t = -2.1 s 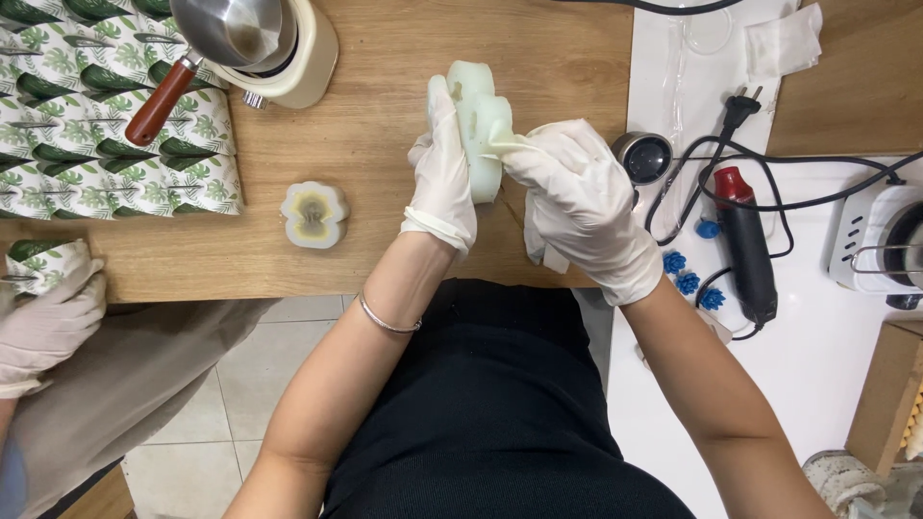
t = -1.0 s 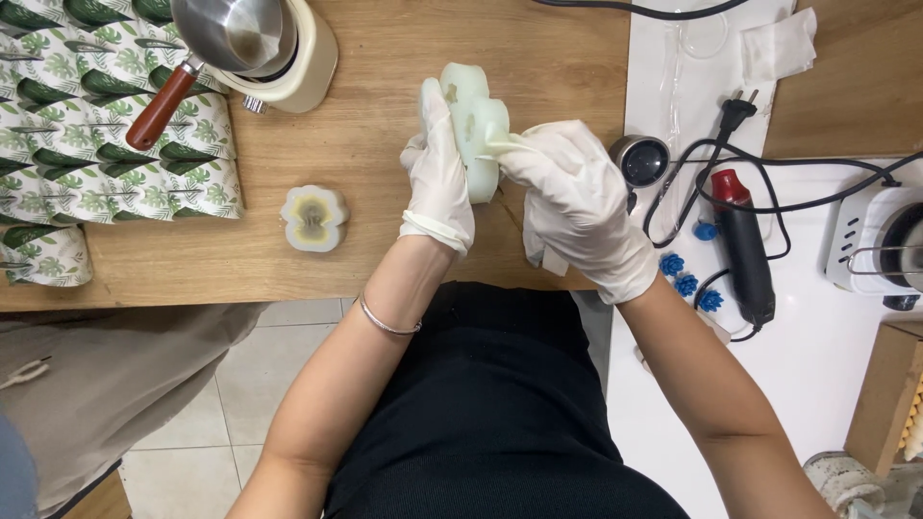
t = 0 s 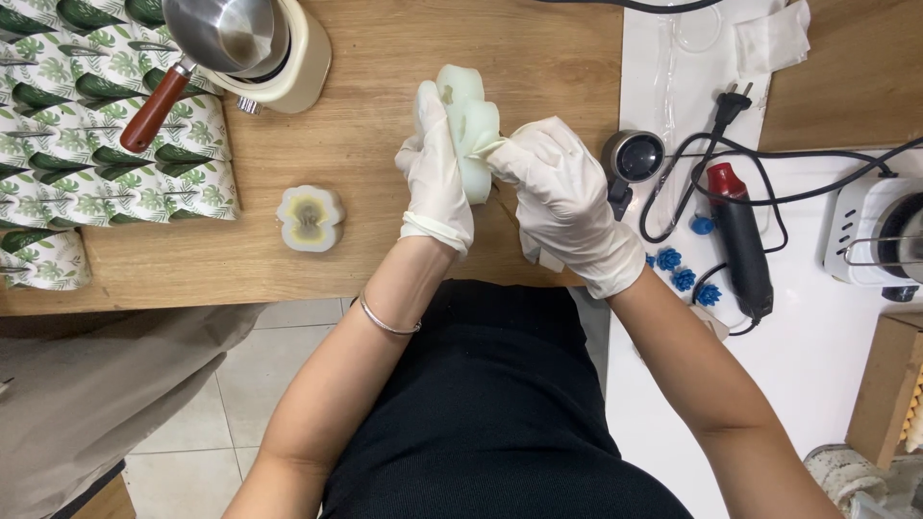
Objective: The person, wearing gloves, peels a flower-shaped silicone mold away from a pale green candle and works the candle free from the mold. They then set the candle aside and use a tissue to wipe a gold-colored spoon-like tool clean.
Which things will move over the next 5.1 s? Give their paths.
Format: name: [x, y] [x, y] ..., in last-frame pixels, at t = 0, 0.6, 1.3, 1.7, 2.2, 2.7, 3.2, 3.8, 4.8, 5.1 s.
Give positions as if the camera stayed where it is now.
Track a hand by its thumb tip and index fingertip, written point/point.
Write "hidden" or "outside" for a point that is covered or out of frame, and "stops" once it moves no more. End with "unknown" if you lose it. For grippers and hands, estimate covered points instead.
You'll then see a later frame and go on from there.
pale green flower-shaped silicone mold: [467, 130] [458, 132] [456, 129] [423, 126] [454, 124] [474, 136] [474, 138] [468, 125] [466, 117] [462, 113]
small white scraper blade: [477, 156] [472, 175] [474, 185] [480, 157] [519, 134] [495, 132] [488, 163] [482, 158] [482, 166] [482, 170]
left hand: [427, 89]/[428, 133] [418, 91]/[414, 125] [411, 89]/[423, 129] [374, 95]/[430, 111] [407, 85]/[462, 98] [434, 85]/[488, 105] [438, 96]/[485, 115] [423, 79]/[488, 108] [427, 76]/[480, 101] [420, 75]/[474, 95]
right hand: [517, 170]/[490, 153] [504, 170]/[488, 173] [503, 168]/[483, 174] [504, 172]/[486, 148] [529, 144]/[531, 122] [505, 128]/[505, 114] [512, 162]/[493, 150] [515, 165]/[493, 146] [518, 158]/[497, 158] [517, 160]/[492, 161]

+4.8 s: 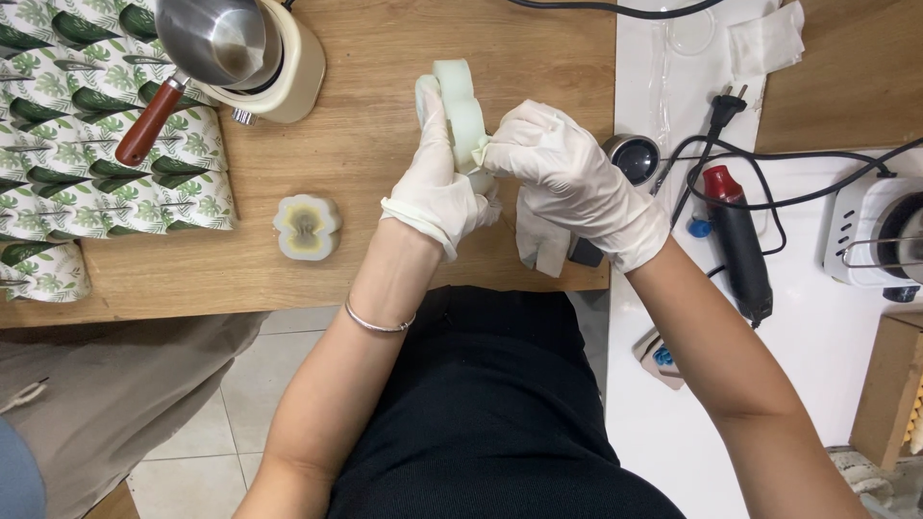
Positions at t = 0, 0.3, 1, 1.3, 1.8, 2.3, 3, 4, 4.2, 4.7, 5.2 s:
pale green flower-shaped silicone mold: [460, 123] [456, 119] [447, 117] [417, 101] [404, 117] [471, 113] [465, 131] [471, 138] [467, 141] stops
small white scraper blade: [475, 172] [475, 175] [480, 180] [500, 147] [532, 182] [530, 162] [527, 120] [490, 133] [478, 157] [472, 155] [466, 174]
left hand: [420, 82]/[474, 106] [413, 82]/[468, 100] [396, 83]/[469, 120] [350, 60]/[431, 97] [341, 93]/[433, 110] [441, 123]/[455, 115] [439, 105]/[476, 124] [461, 110]/[450, 141] [456, 108]/[476, 134] [443, 104]/[485, 130] [444, 106]/[476, 131]
right hand: [511, 163]/[489, 164] [510, 165]/[484, 167] [504, 170]/[491, 166] [516, 147]/[516, 138] [554, 189]/[541, 165] [512, 119]/[509, 125] [531, 124]/[536, 120] [512, 134]/[514, 125] [519, 162]/[503, 155] [512, 164]/[493, 157] [496, 181]/[484, 172]

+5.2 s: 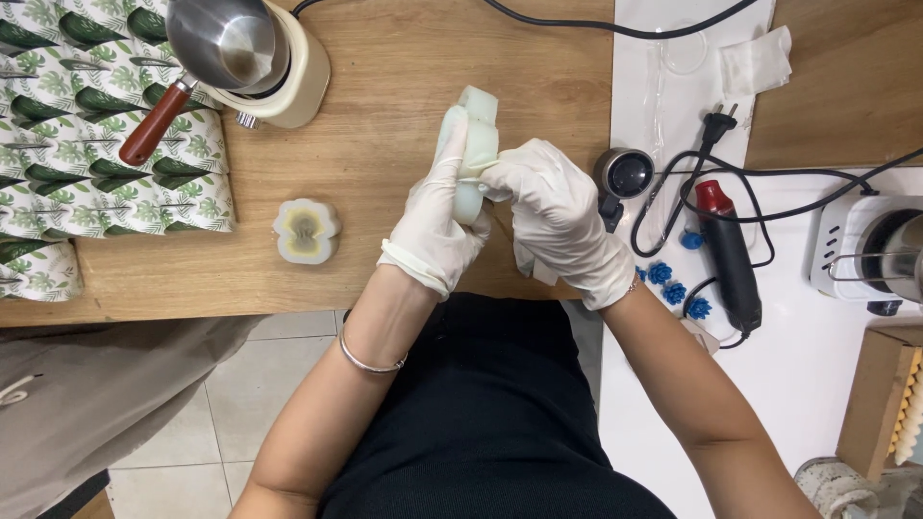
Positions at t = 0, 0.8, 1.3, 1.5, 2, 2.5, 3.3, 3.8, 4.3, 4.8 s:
pale green flower-shaped silicone mold: [472, 151] [433, 107] [447, 114] [463, 118] [460, 123] [463, 129] [468, 116] [472, 118] [459, 123] [461, 127]
small white scraper blade: [472, 179] [474, 161] [502, 152] [480, 141] [467, 156] [475, 177] [488, 147] [493, 148] [472, 156] [471, 173]
left hand: [451, 112]/[480, 139] [412, 77]/[427, 102] [423, 77]/[442, 104] [444, 90]/[451, 109] [448, 100]/[426, 122] [448, 101]/[442, 121] [456, 98]/[443, 113] [459, 101]/[464, 103] [460, 107]/[411, 125] [457, 106]/[413, 129]
right hand: [499, 187]/[489, 177] [499, 165]/[483, 150] [514, 176]/[514, 152] [498, 162]/[490, 137] [499, 167]/[476, 151] [504, 171]/[483, 171] [502, 174]/[499, 151] [508, 174]/[510, 153] [497, 164]/[490, 153] [503, 171]/[488, 165]

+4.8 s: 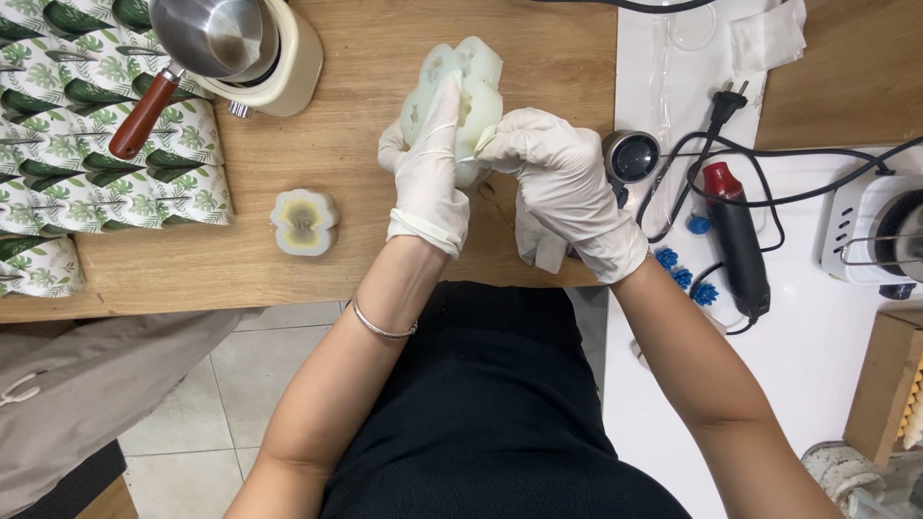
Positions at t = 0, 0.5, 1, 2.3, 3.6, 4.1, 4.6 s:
pale green flower-shaped silicone mold: [459, 110] [462, 112] [428, 79] [455, 129] [466, 116] [472, 110] [438, 92]
small white scraper blade: [467, 159] [471, 170] [488, 153] [461, 153] [487, 139] [477, 167] [506, 129]
left hand: [452, 88]/[409, 113] [449, 92]/[419, 114] [410, 86]/[417, 70] [441, 123]/[464, 126] [456, 127]/[473, 130] [457, 120]/[482, 128] [426, 104]/[449, 111]
right hand: [501, 156]/[485, 150] [502, 161]/[483, 161] [511, 174]/[489, 149] [498, 167]/[476, 149] [499, 155]/[504, 145] [503, 174]/[499, 162] [520, 143]/[524, 121]

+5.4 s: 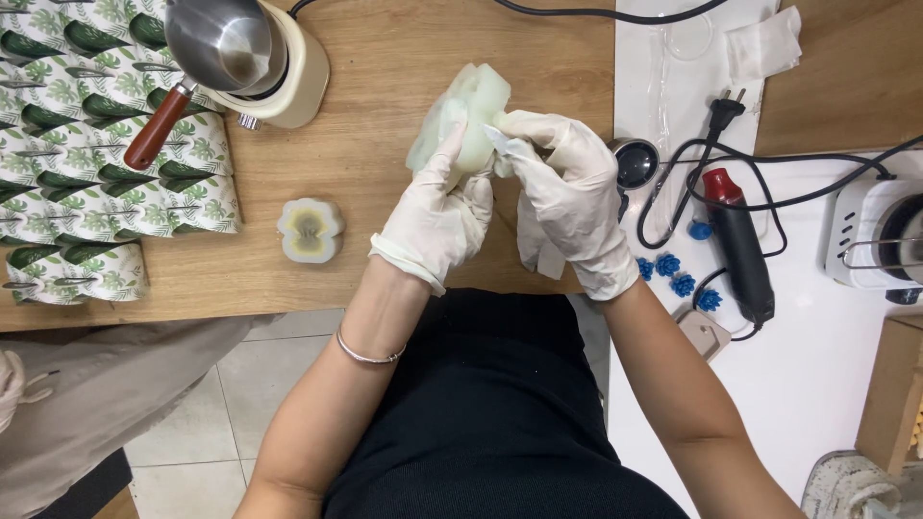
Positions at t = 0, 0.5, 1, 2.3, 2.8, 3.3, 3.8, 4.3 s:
pale green flower-shaped silicone mold: [461, 123] [463, 128] [460, 127] [401, 101] [451, 131] [462, 126] [420, 98] [399, 138]
small white scraper blade: [493, 136] [476, 150] [465, 160] hidden [498, 129] [480, 152] [474, 209] [470, 243]
left hand: [457, 125]/[476, 124] [453, 131]/[470, 129] [451, 128]/[472, 133] [377, 117]/[401, 97] [442, 133]/[469, 116] [445, 132]/[469, 117] [422, 159]/[411, 94] [397, 193]/[393, 132]
right hand: [500, 146]/[503, 136] [490, 164]/[489, 150] [487, 179]/[479, 159] [532, 187]/[538, 161] [499, 145]/[509, 128] [493, 170]/[499, 160] [502, 208]/[492, 184] [491, 240]/[476, 232]

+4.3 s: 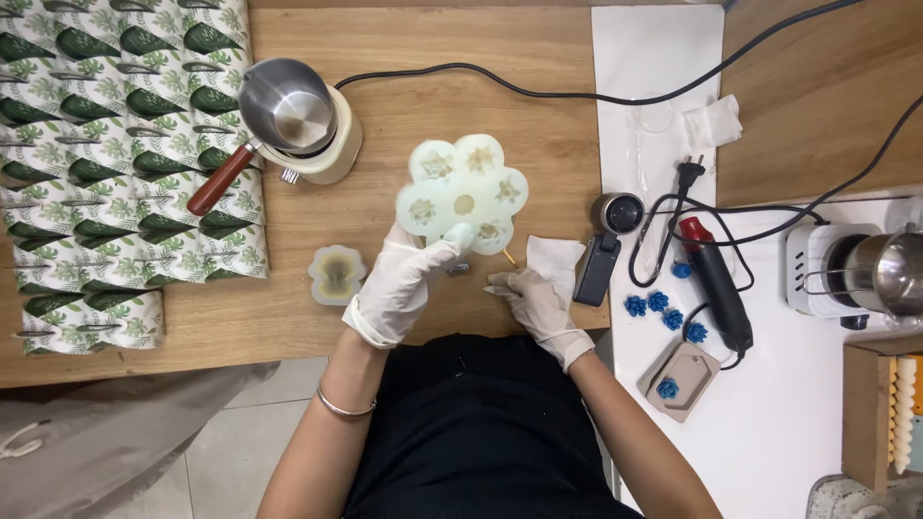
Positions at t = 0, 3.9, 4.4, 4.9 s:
small white scraper blade: [493, 290] [540, 263] stops
left hand: [461, 238]/[453, 192] [242, 353]/[245, 369] [297, 365]/[264, 350] [378, 322]/[365, 228]

